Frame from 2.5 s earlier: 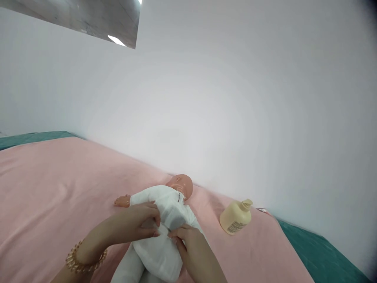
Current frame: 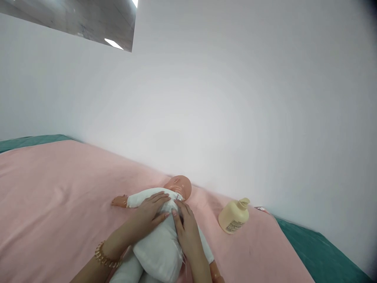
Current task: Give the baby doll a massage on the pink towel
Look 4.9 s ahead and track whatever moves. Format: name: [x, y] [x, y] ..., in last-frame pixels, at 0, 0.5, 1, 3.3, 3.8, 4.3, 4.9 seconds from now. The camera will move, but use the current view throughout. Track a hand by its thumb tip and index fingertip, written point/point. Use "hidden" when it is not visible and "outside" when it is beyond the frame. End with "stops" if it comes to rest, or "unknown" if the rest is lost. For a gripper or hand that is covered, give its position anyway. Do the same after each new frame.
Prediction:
left hand: [167, 214]/[173, 200] [163, 221]/[171, 209] [159, 247]/[164, 253] [156, 245]/[161, 243] [156, 245]/[164, 238] [156, 240]/[166, 232] [168, 227]/[175, 215]
right hand: [175, 209]/[173, 201] [177, 215]/[170, 215] [161, 248]/[154, 261] [167, 244]/[159, 251] [170, 233]/[162, 237] [170, 232]/[162, 233] [174, 223]/[167, 214]

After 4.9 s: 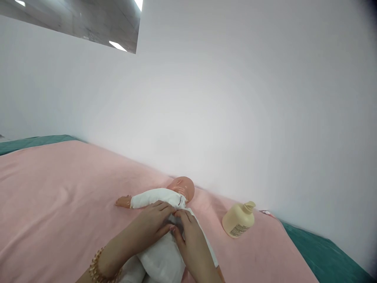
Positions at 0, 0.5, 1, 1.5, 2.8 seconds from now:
left hand: [172, 230]/[178, 217] [170, 220]/[179, 214] [171, 218]/[178, 210] [169, 216]/[177, 206] [162, 203]/[163, 206]
right hand: [177, 226]/[171, 217] [179, 219]/[172, 212] [178, 218]/[173, 209] [177, 217]/[176, 207] [178, 220]/[174, 209]

